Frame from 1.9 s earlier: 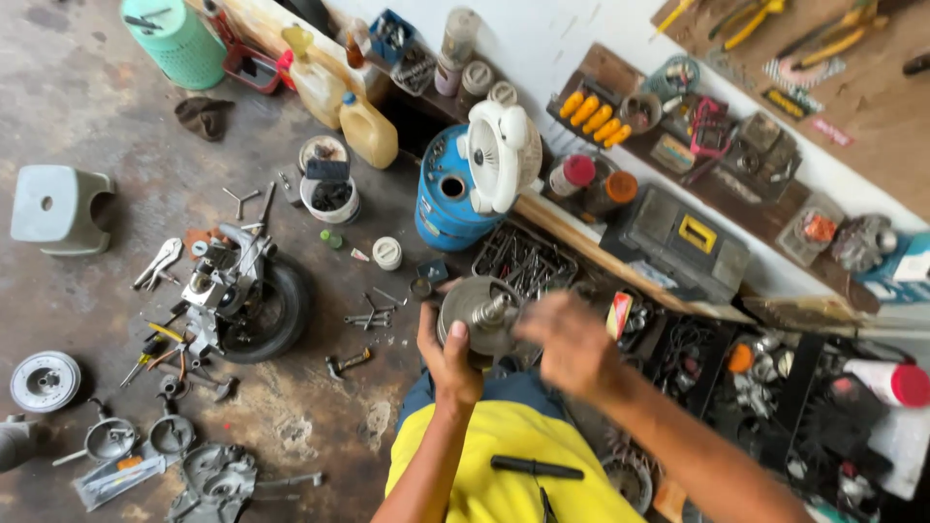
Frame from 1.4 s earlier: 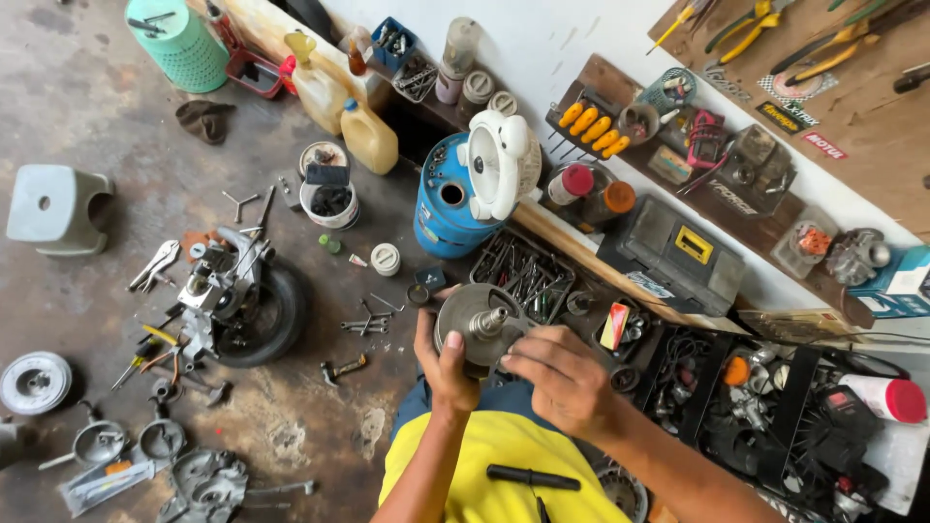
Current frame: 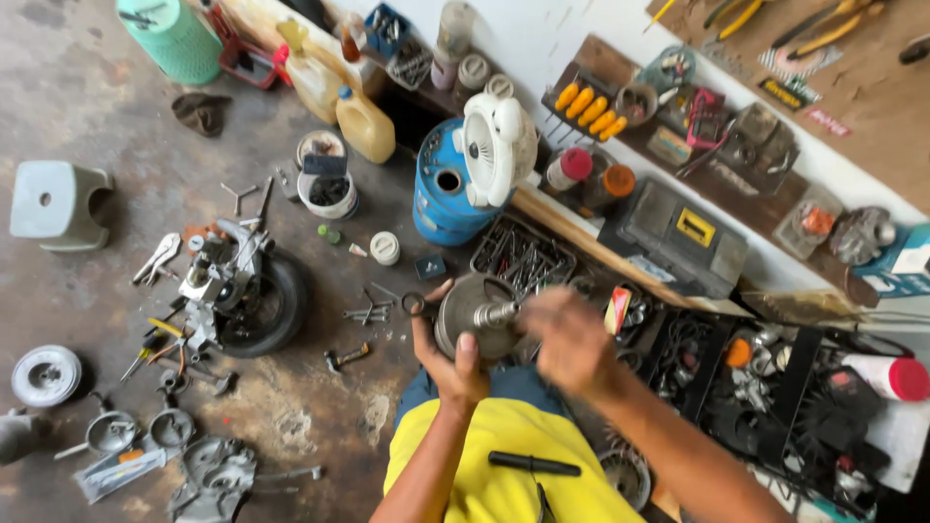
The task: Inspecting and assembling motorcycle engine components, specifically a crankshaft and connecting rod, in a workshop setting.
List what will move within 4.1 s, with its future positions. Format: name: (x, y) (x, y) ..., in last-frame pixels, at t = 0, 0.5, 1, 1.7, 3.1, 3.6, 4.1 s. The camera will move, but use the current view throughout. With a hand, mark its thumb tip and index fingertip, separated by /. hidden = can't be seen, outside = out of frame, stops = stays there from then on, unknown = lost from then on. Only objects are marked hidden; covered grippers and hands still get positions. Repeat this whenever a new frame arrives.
small piece of gray sandpaper: hidden (508, 333) (555, 269) (547, 338) (598, 315) (565, 317) (529, 330)
left hand: (468, 336)/(443, 286) (461, 330)/(447, 282) (449, 328)/(457, 280) (441, 330)/(479, 279) (435, 328)/(470, 278) (425, 328)/(482, 281) (449, 320)/(485, 286)
right hand: (546, 330)/(528, 317) (535, 350)/(512, 338) (590, 278)/(559, 269) (542, 354)/(495, 320) (585, 324)/(547, 297) (562, 330)/(573, 319) (539, 360)/(527, 353)

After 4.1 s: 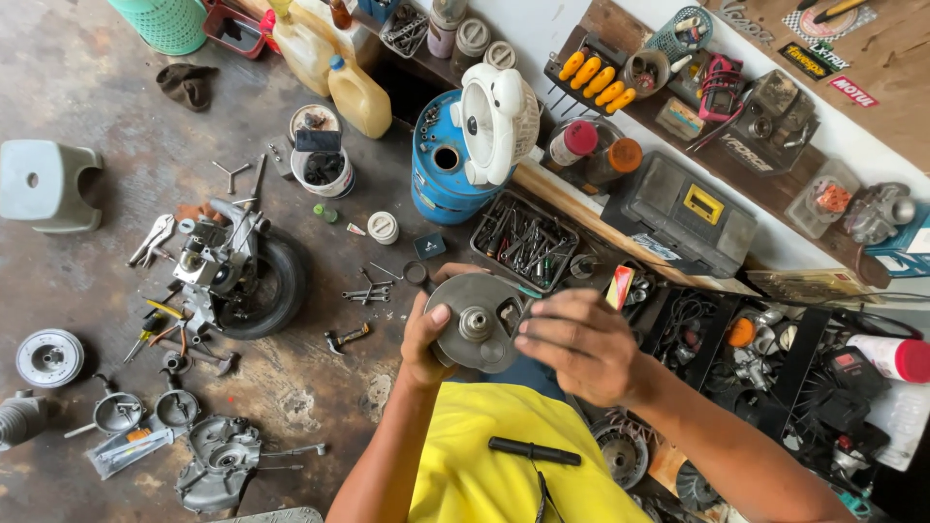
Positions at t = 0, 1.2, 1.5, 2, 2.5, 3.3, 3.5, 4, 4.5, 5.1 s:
metal crankshaft with connecting rod: (475, 321) (471, 323) (474, 326) (488, 340) (506, 320) (532, 330) (525, 327) (506, 328) stops
small piece of gray sandpaper: (523, 320) (565, 298) (559, 310) (540, 310) (559, 265) (574, 224) (572, 225) (554, 324) stops
left hand: (439, 311)/(478, 273) (431, 317)/(479, 270) (437, 321)/(480, 272) (430, 318)/(490, 285) (447, 310)/(489, 266) (503, 377)/(509, 267) (491, 358)/(519, 278) (465, 317)/(499, 274) (461, 310)/(490, 269) (462, 318)/(488, 271)
right hand: (534, 351)/(521, 345) (571, 303)/(578, 301) (569, 323)/(575, 312) (543, 324)/(546, 312) (568, 271)/(564, 255) (587, 226)/(580, 215) (582, 226)/(575, 215) (572, 317)/(566, 319) (583, 321)/(551, 321) (572, 328)/(552, 329)

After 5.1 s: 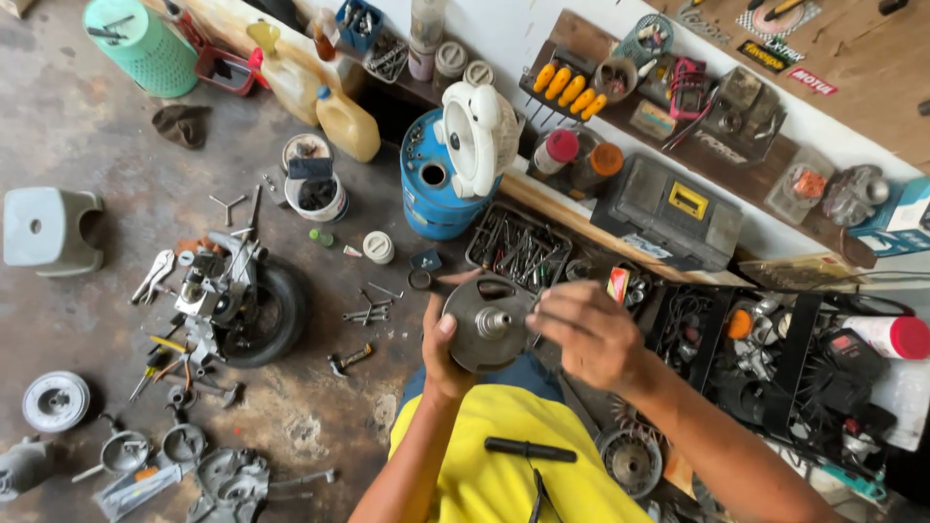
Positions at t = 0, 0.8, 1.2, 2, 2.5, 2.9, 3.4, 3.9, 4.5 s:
small piece of gray sandpaper: (533, 323) hidden hidden hidden hidden hidden hidden (519, 305) (528, 301)
left hand: (446, 320)/(471, 275) (449, 314)/(470, 272) (447, 314)/(468, 271) (443, 312)/(474, 275) (447, 309)/(477, 277) (450, 314)/(469, 273) (449, 309)/(466, 267) (450, 302)/(482, 276) (462, 303)/(476, 269)
right hand: (553, 323)/(534, 325) (556, 322)/(533, 316) (550, 327)/(524, 325) (555, 341)/(529, 331) (553, 325)/(533, 320) (545, 322)/(526, 320) (534, 341)/(508, 334) (554, 317)/(525, 312) (556, 318)/(526, 312)

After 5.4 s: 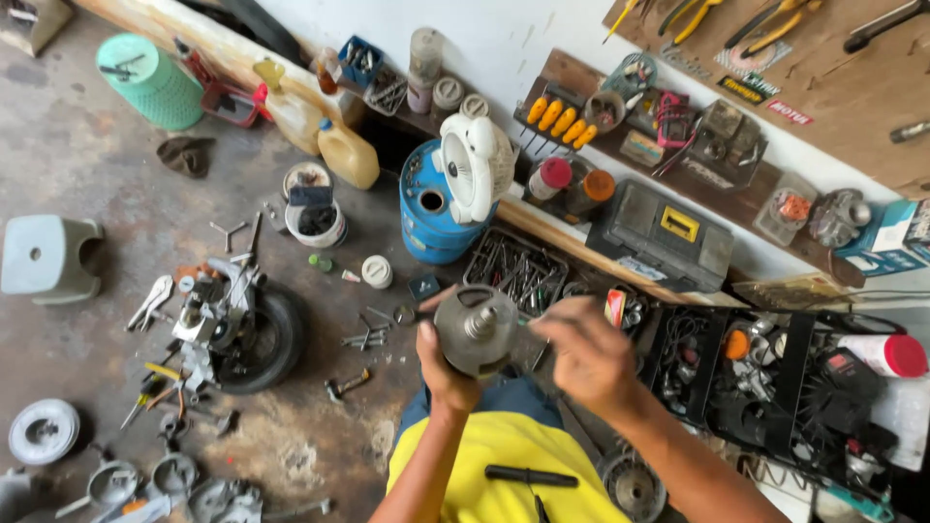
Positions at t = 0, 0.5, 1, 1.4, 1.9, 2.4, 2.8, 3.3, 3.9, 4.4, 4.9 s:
small piece of gray sandpaper: (532, 325) (541, 326) (551, 326) (558, 327) (540, 323) (531, 331) (506, 345) (506, 335) (507, 325) hidden hidden
left hand: (421, 325)/(452, 289) (427, 333)/(455, 291) (445, 327)/(451, 286) (442, 340)/(448, 290) (449, 324)/(453, 292) (451, 309)/(473, 285) (453, 306)/(474, 285) (453, 308)/(471, 287) stops
right hand: (562, 338)/(536, 329) (544, 342)/(518, 301) (512, 379)/(505, 334) (562, 328)/(553, 295) (544, 326)/(540, 294) (540, 342)/(520, 324) (529, 369)/(503, 351) (537, 345)/(512, 333) (530, 349)/(503, 344) (528, 339)/(503, 337) (531, 349)/(510, 348)

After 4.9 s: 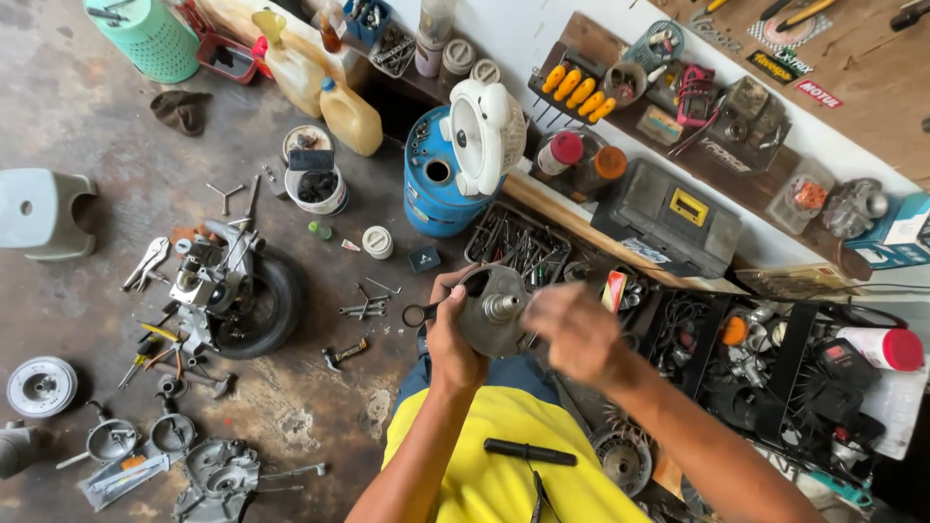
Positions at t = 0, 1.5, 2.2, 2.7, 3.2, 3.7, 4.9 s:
small piece of gray sandpaper: hidden (532, 315) hidden hidden hidden (525, 315) (518, 349)
right hand: (541, 337)/(519, 336) (551, 335)/(530, 340) (555, 322)/(530, 324) (542, 344)/(520, 349) (540, 351)/(517, 352) (552, 334)/(522, 330) (525, 363)/(498, 339)

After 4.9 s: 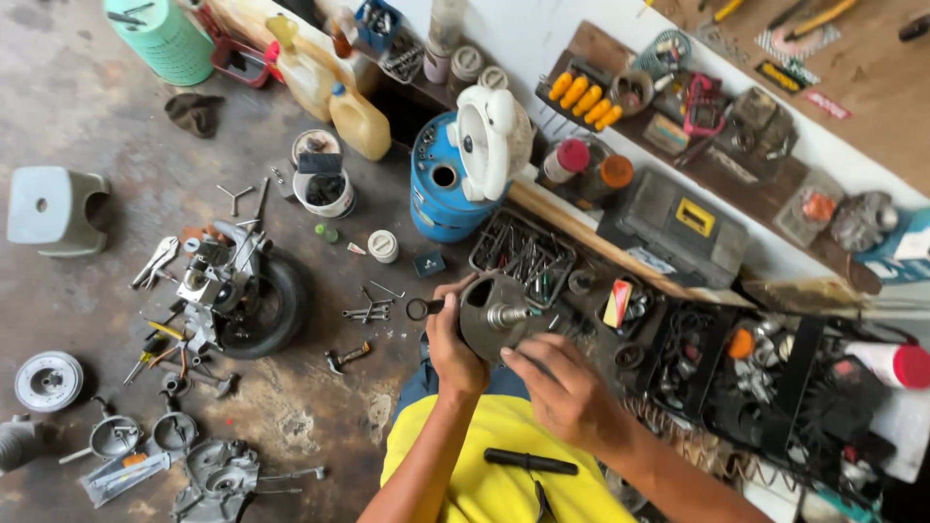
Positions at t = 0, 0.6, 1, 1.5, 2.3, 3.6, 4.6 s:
metal crankshaft with connecting rod: (491, 317) (491, 311) (491, 313) (489, 312) (476, 311) (529, 349) (496, 340)
small piece of gray sandpaper: (523, 356) (524, 359) (524, 361) (530, 369) (538, 380) (572, 297) (541, 306)
left hand: (447, 295)/(474, 277) (446, 298)/(470, 277) (449, 303)/(468, 279) (446, 305)/(462, 279) (428, 303)/(447, 281) (556, 403)/(488, 302) (473, 325)/(491, 303)
right hand: (529, 370)/(504, 345) (508, 368)/(487, 340) (499, 355)/(487, 330) (497, 351)/(490, 327) (517, 361)/(512, 345) (587, 285)/(576, 284) (515, 344)/(531, 293)

